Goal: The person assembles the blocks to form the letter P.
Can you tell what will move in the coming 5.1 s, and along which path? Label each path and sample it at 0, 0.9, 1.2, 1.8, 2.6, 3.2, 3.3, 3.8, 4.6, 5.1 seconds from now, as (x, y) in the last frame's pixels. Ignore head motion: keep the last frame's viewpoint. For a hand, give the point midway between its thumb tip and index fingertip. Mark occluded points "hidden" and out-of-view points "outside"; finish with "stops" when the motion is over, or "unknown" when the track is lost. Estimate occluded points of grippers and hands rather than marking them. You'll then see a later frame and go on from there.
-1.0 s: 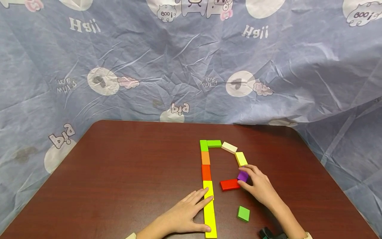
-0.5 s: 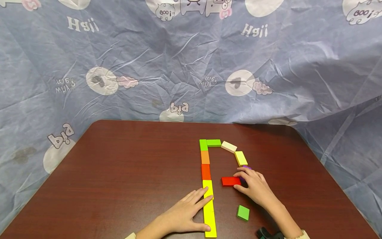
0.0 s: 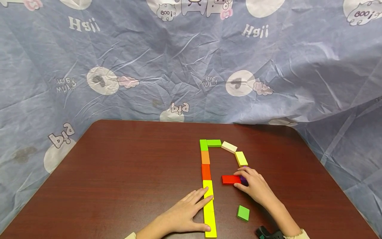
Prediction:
small green square block: (244, 213) (244, 213) (243, 213) (222, 183) (218, 180) stops
right hand: (238, 179) (249, 177) (246, 205) (226, 184) (229, 180) (231, 181) (231, 181) (249, 171) (247, 167) (246, 167)

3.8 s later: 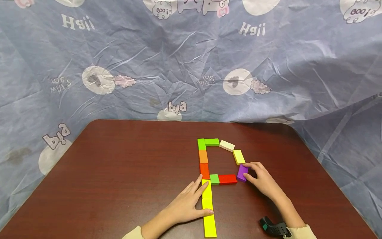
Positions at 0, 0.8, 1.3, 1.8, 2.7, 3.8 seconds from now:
right hand: (247, 170) (245, 166) (244, 166) (244, 166) (249, 166) (209, 223)

